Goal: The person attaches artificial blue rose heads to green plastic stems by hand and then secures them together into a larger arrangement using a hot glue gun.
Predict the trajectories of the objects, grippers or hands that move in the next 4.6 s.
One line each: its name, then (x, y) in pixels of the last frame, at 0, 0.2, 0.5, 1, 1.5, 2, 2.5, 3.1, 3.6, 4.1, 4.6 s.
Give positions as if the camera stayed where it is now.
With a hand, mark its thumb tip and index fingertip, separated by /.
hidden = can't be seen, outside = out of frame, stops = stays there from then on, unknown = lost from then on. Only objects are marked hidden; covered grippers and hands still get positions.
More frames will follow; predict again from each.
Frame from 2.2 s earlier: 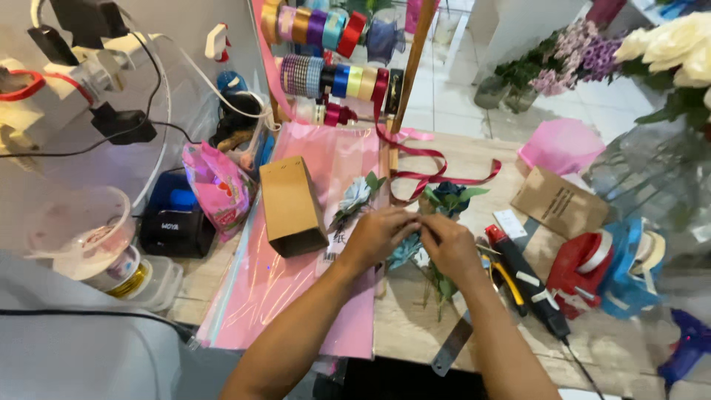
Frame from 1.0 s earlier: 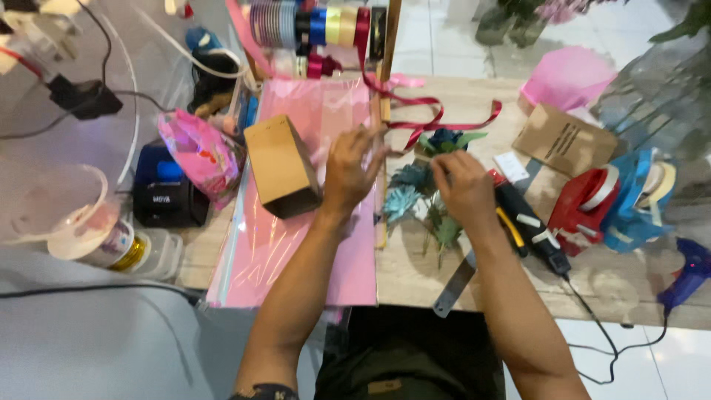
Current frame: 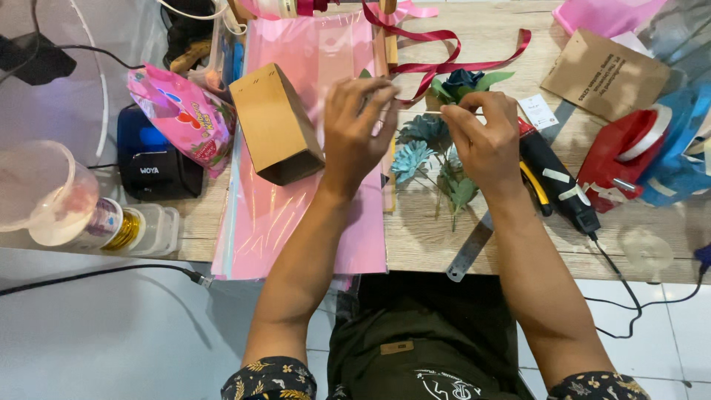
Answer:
light blue artificial rose with leaves: (362, 80) (362, 80) (362, 80) (362, 80) (362, 80) (346, 100) (399, 69) (378, 69) (386, 64) (448, 55) (651, 49)
thin wooden skewer: (433, 112) (431, 115) (432, 117) (431, 112) (476, 94) (457, 98) (451, 132) (435, 136) (436, 125) (446, 153) (533, 162)
thin wooden skewer: hidden hidden hidden hidden (384, 120) hidden hidden hidden hidden hidden (472, 144)
left hand: (400, 101)/(397, 89) (423, 117)/(420, 114) (429, 123)/(426, 119) (424, 121)/(423, 119) (360, 112)/(363, 102) (384, 131)/(382, 128) (398, 108)/(409, 82) (421, 110)/(420, 98) (428, 118)/(422, 93) (437, 123)/(440, 113) (543, 135)/(538, 125)
right hand: (445, 112)/(444, 109) (443, 112)/(443, 113) (437, 119)/(437, 117) (434, 112)/(437, 114) (478, 97)/(474, 89) (464, 103)/(456, 97) (449, 115)/(450, 115) (430, 124)/(429, 123) (434, 122)/(432, 121) (435, 132)/(437, 133) (527, 147)/(531, 144)

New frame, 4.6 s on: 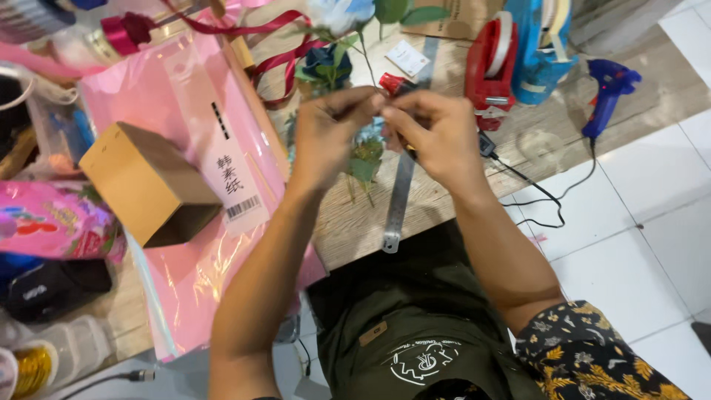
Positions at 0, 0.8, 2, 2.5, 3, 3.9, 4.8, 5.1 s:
light blue artificial rose with leaves: (353, 16) (400, 66) (168, 47) (184, 79) (198, 85) (206, 86) (222, 89) (181, 108)
thin wooden skewer: (393, 124) (419, 160) (281, 115) (292, 129) (303, 144) (303, 150) (324, 154) (315, 137)
left hand: (386, 97)/(381, 87) (411, 134)/(420, 128) (262, 102)/(261, 90) (277, 115)/(275, 104) (286, 123)/(286, 110) (286, 125)/(290, 115) (299, 129)/(306, 123) (287, 119)/(290, 112)
right hand: (381, 112)/(384, 108) (508, 83)/(508, 91) (287, 119)/(289, 82) (290, 130)/(306, 104) (292, 128)/(309, 103) (308, 118)/(314, 123) (306, 130)/(314, 111) (290, 118)/(299, 121)

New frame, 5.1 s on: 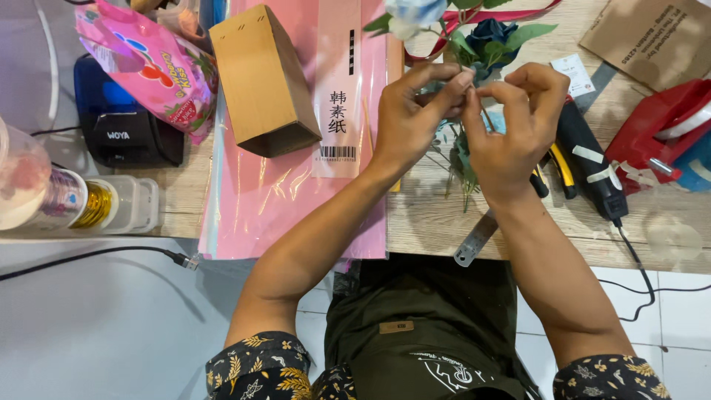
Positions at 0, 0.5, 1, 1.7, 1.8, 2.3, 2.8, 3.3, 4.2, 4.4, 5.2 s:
light blue artificial rose with leaves: (420, 16) (432, 25) (392, 19) (404, 21) (408, 21) (455, 24) (418, 20) (421, 19) (421, 18) (460, 24) hidden
thin wooden skewer: (484, 113) (473, 96) (473, 99) (466, 90) (470, 97) (478, 121) (465, 119) (473, 99) (453, 116) (458, 130) (366, 132)
left hand: (465, 81)/(468, 74) (468, 85)/(471, 77) (451, 69)/(451, 61) (460, 75)/(462, 64) (463, 75)/(468, 69) (468, 83)/(485, 79) (462, 79)/(457, 43) (462, 79)/(456, 39) (463, 82)/(460, 60) (466, 82)/(468, 62) (357, 44)/(364, 56)
right hand: (476, 81)/(484, 89) (477, 85)/(476, 86) (470, 86)/(481, 85) (483, 79)/(486, 87) (487, 78)/(491, 85) (475, 94)/(482, 99) (470, 89)/(467, 98) (473, 88)/(474, 94) (461, 96)/(462, 94) (463, 99)/(466, 102) (485, 81)/(482, 88)

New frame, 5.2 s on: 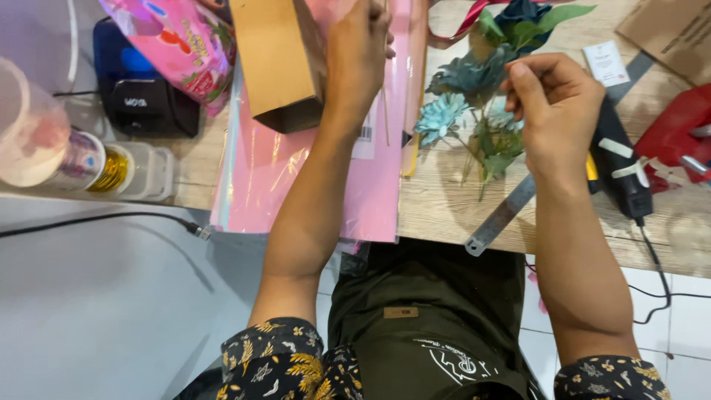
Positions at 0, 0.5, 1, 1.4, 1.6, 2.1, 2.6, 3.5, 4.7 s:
teal artificial daisy-like flower: (442, 118) (443, 119) (535, 27) (619, 15) (600, 14) (599, 12) (517, 9) (498, 21) outside
thin wooden skewer: (386, 109) (386, 110) (380, 92) (374, 76) stops
thin wooden skewer: hidden hidden hidden (472, 101) (481, 128) (489, 127) (494, 108) (498, 116) (504, 148)
left hand: (381, 17)/(388, 30) (375, 54)/(364, 33) (368, 85)/(380, 82) (471, 73)/(468, 83) (497, 92)/(493, 101) (509, 101)/(511, 107) (495, 69)/(497, 61) (491, 67)/(491, 57) (511, 102)/(512, 97)
right hand: (515, 61)/(511, 69) (469, 145)/(470, 146) (523, 70)/(527, 79) (553, 48)/(560, 52) (531, 59)/(535, 60) (527, 59)/(536, 60) (494, 74)/(502, 71) (489, 81)/(493, 82) (708, 147)/outside

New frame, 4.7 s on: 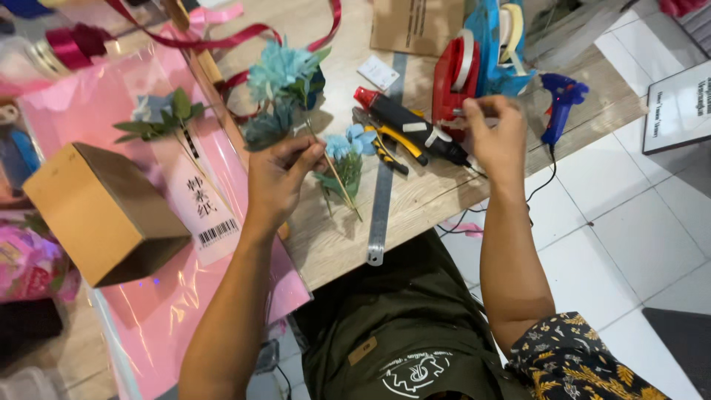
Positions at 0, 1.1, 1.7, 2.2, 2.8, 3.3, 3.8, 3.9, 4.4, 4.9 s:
teal artificial daisy-like flower: (282, 73) (213, 83) (222, 98) (240, 94) (210, 115) (205, 116) (220, 109) (213, 111) (201, 115) (202, 116)
thin wooden skewer: (339, 180) (311, 171) (295, 174) (304, 181) (281, 149) (280, 147) (284, 147) (283, 146) (282, 143) (281, 137)
left hand: (318, 147)/(318, 142) (278, 138)/(285, 137) (269, 142)/(273, 136) (284, 150)/(287, 144) (270, 138)/(276, 132) (263, 137)/(267, 130) (273, 139)/(277, 135) (269, 136)/(271, 128) (263, 131)/(267, 126) (267, 134)/(275, 131)
right hand: (467, 100)/(476, 104) (344, 149)/(348, 121) (299, 144)/(295, 136) (294, 151)/(303, 127) (278, 140)/(300, 131) (274, 139)/(279, 140) (280, 143)/(282, 148) (279, 137)/(283, 138) (275, 140)/(280, 145) (285, 130)/(293, 133)

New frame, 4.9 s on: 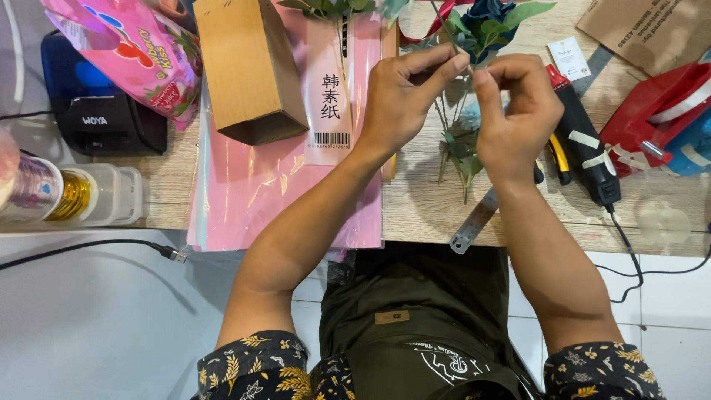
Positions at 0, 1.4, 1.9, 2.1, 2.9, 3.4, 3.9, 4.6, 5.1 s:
teal artificial daisy-like flower: (409, 9) (426, 14) (394, 4) (397, 7) (407, 7) (424, 2) (443, 3) outside outside
thin wooden skewer: (471, 73) (471, 95) (457, 77) (464, 93) (463, 73) (474, 91) (466, 90) (459, 105) hidden
left hand: (463, 62)/(466, 63) (454, 57)/(453, 56) (449, 54)/(448, 59) (449, 55)/(449, 58) (456, 59)/(456, 57) (465, 66)/(467, 52) (464, 63)/(468, 55) (465, 66)/(470, 67) (352, 25)/(341, 39)
right hand: (481, 67)/(485, 75) (452, 84)/(468, 68) (462, 77)/(470, 81) (440, 85)/(463, 73) (472, 70)/(475, 76) (474, 77)/(475, 78) (469, 75)/(465, 77) (461, 83)/(456, 86) (472, 72)/(464, 74)

